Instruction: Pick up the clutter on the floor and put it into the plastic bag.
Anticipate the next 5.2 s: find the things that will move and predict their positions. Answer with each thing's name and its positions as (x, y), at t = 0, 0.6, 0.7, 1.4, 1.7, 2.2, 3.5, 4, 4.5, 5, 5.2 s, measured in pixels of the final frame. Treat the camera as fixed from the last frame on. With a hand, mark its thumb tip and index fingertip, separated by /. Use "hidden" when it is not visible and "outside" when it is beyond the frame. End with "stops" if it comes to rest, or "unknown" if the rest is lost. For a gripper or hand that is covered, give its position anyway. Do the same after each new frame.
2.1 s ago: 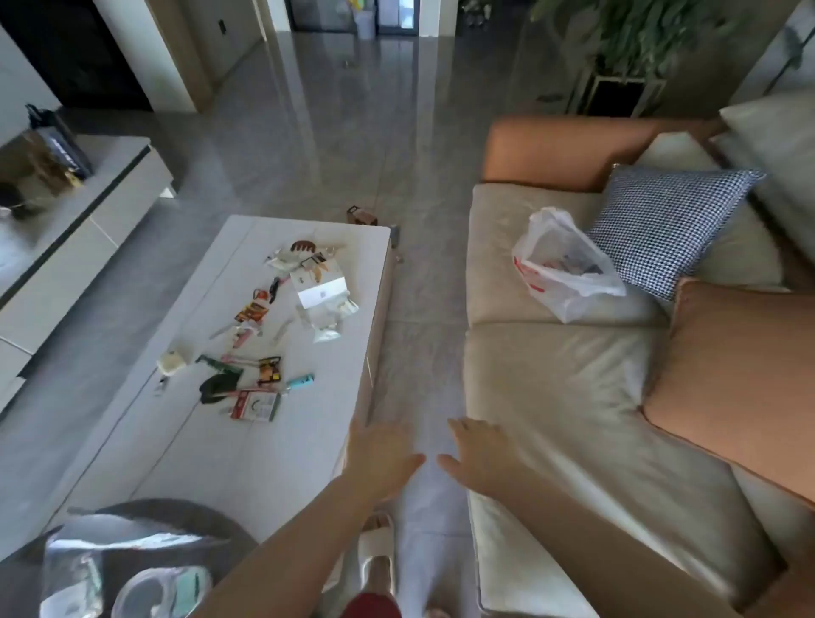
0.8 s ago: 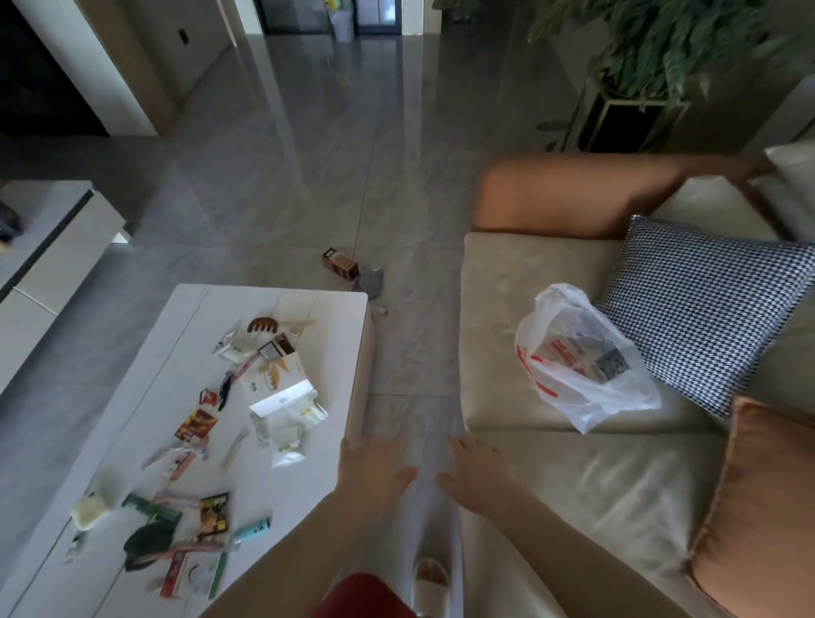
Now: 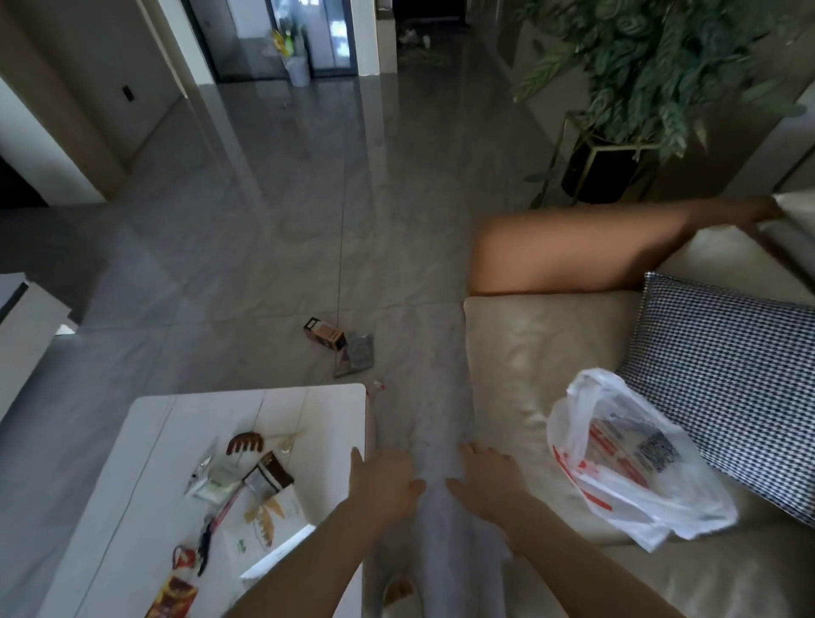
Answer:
left hand: (423, 475)/(405, 461) (395, 379)/(380, 374) (399, 361)/(381, 356) (391, 277)/(380, 283) (365, 248)/(354, 246) (337, 226)/(328, 241) (296, 239)/(291, 255) (317, 252)/(318, 269) (333, 306)/(332, 320) (348, 342)/(339, 357) (353, 348)/(343, 366)
right hand: (446, 472)/(457, 438) (424, 366)/(431, 345) (429, 350)/(435, 331) (410, 275)/(416, 263) (379, 243)/(382, 231) (351, 222)/(343, 214) (291, 220)/(269, 226) (303, 246)/(288, 256) (320, 297)/(305, 309) (332, 327)/(321, 343) (331, 329)/(323, 347)

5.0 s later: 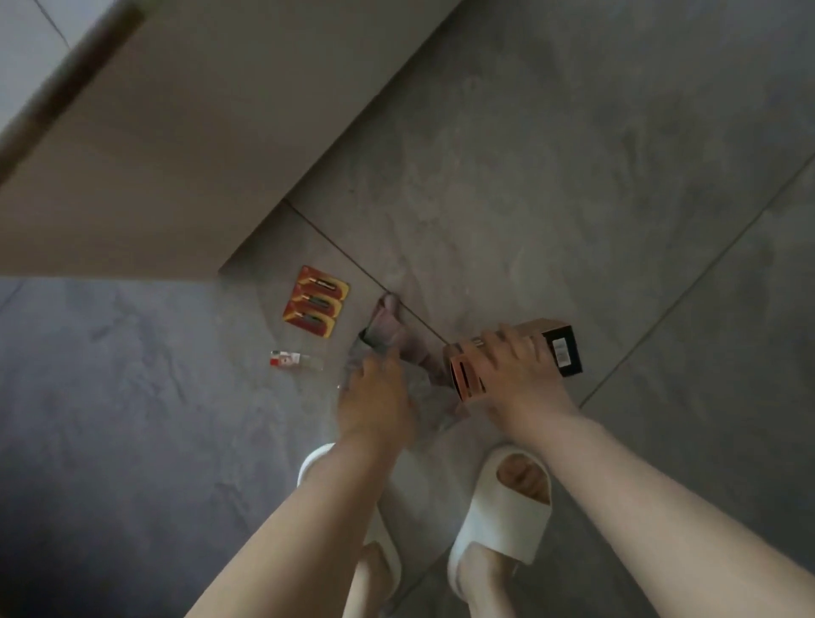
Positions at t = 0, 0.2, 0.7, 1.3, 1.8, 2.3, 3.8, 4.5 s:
orange and black carton: (512, 361) (513, 361) (483, 340) (500, 309) hidden hidden hidden hidden
crumpled clear plastic wrapper: (405, 370) (405, 366) (395, 348) (388, 376) hidden hidden hidden hidden
left hand: (405, 392)/(391, 338) (399, 389)/(381, 330) (393, 355)/(375, 304) (375, 333)/(349, 312) unknown
right hand: (476, 394)/(462, 329) (493, 387)/(462, 326) (447, 355)/(438, 289) (447, 333)/(458, 218) unknown

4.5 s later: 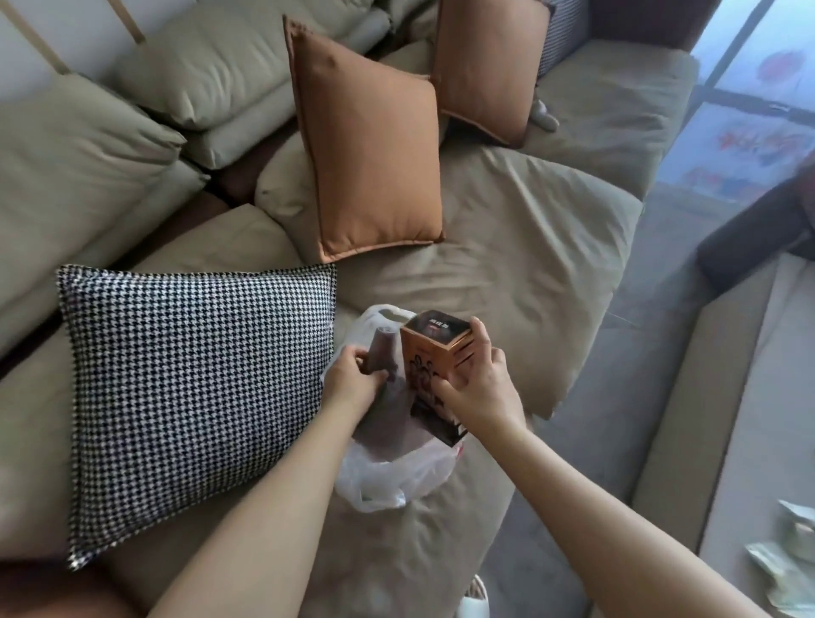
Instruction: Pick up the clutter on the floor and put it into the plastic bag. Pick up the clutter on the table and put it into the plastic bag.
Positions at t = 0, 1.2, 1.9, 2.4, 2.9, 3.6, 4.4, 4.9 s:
orange and black carton: (439, 376) (381, 384) (383, 391) (393, 393) (402, 401) (406, 374) (402, 375) (403, 389)
crumpled clear plastic wrapper: (388, 405) (398, 449) (383, 450) stops
white plastic bag with red print: (392, 427) (392, 427) (392, 427) (392, 427) (396, 422) (395, 403) stops
left hand: (385, 372)/(370, 357) (410, 464)/(391, 465) (371, 385)/(369, 350) (378, 371)/(385, 348) (393, 378)/(398, 363) (400, 395)/(415, 362) (424, 403)/(422, 395) (491, 564)/(482, 532)
right hand: (438, 373)/(476, 314) (390, 392)/(390, 344) (381, 385)/(391, 343) (417, 374)/(421, 342) (410, 353)/(424, 331) (445, 322)/(440, 312) (450, 404)/(455, 373) (516, 562)/(526, 542)

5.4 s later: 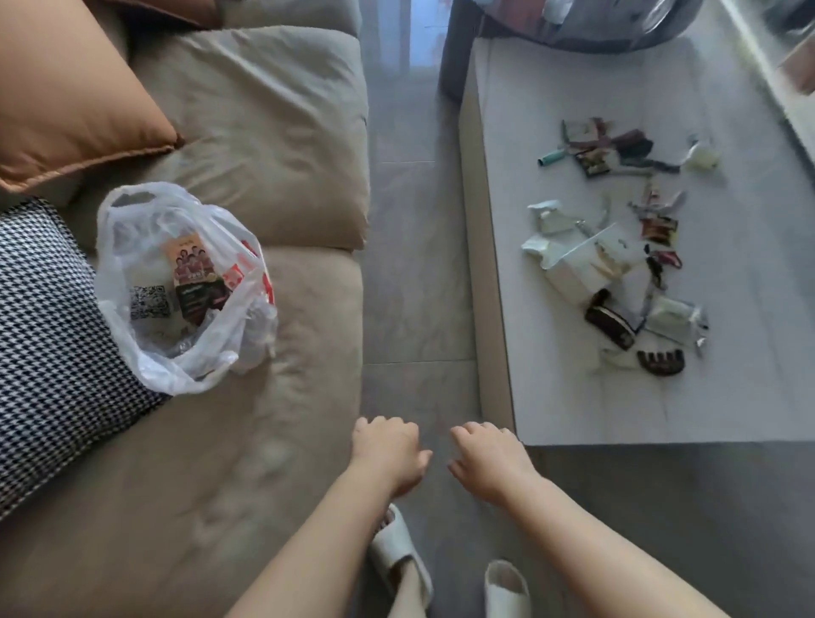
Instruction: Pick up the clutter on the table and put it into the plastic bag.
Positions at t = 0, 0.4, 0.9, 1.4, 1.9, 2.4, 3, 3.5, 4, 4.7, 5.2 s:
red and yellow three-battery pack: hidden (520, 487) (520, 487) (520, 487) (509, 488) (529, 510) (575, 478) (418, 390) (241, 298) (217, 297) (181, 308)
small clear lighter with red tip: hidden (488, 500) (488, 500) (488, 500) (500, 509) (514, 519) (545, 480) (345, 403) (134, 353) (135, 306) hidden
left hand: (430, 448)/(408, 438) (546, 533)/(520, 514) (560, 564)/(538, 541) (489, 518)/(496, 501) (491, 495)/(493, 486) (503, 517)/(499, 513) (536, 488)/(541, 489) (347, 402)/(354, 417) (140, 346)/(160, 356) (137, 309)/(154, 327) (167, 282)/(164, 285)
right hand: (446, 454)/(453, 432) (577, 544)/(578, 523) (600, 557)/(604, 543) (523, 504)/(519, 479) (513, 493)/(513, 467) (530, 516)/(536, 509) (597, 482)/(589, 461) (430, 392)/(429, 396) (232, 291)/(210, 288) (197, 267)/(186, 279) (205, 259)/(201, 266)

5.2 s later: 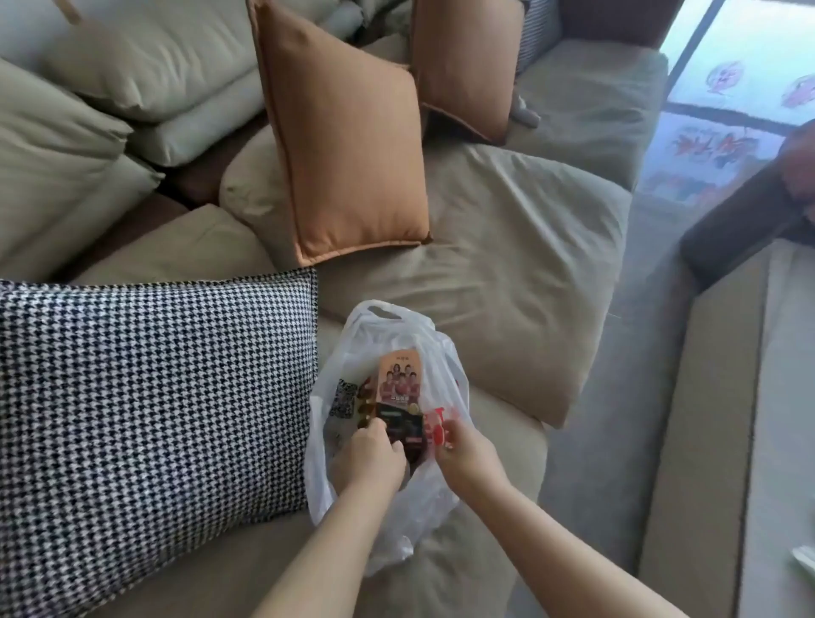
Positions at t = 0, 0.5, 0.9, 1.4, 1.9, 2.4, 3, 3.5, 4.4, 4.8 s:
metal hair claw clip: outside outside outside outside outside outside outside outside (513, 459) (377, 427)
brown wide-tooth massage comb: outside outside outside outside outside outside outside outside (580, 489) (425, 439)
left hand: (392, 432)/(381, 423) (548, 510)/(526, 492) outside outside outside outside outside outside (531, 461)/(501, 448) (390, 428)/(368, 425)
right hand: (443, 435)/(433, 435) (618, 535)/(616, 515) outside outside outside outside outside outside (576, 506)/(578, 461) (417, 448)/(434, 435)

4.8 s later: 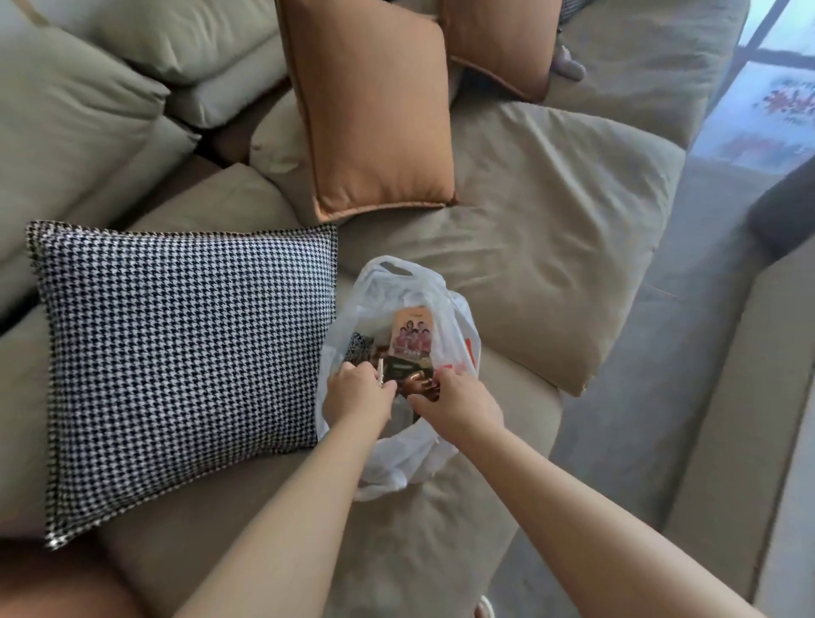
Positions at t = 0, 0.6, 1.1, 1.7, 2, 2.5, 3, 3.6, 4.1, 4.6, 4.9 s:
brown wide-tooth massage comb: (422, 385) (438, 391) hidden hidden hidden hidden hidden hidden hidden hidden hidden
dark brown snack packet: outside outside outside outside outside outside outside outside (548, 398) (379, 353) hidden
pale translucent square sachet: outside outside outside outside outside outside outside outside (622, 430) (429, 367) (418, 365)
left hand: (390, 373)/(371, 371) (417, 371)/(410, 362) (691, 527)/(656, 500) outside outside outside outside outside (574, 415)/(525, 346) (392, 359)/(352, 336) (402, 370)/(376, 350)
right hand: (412, 391)/(432, 383) (461, 400)/(454, 382) (754, 554)/(739, 526) outside outside outside outside outside (611, 430)/(639, 434) (442, 383)/(442, 358) (451, 380)/(449, 349)

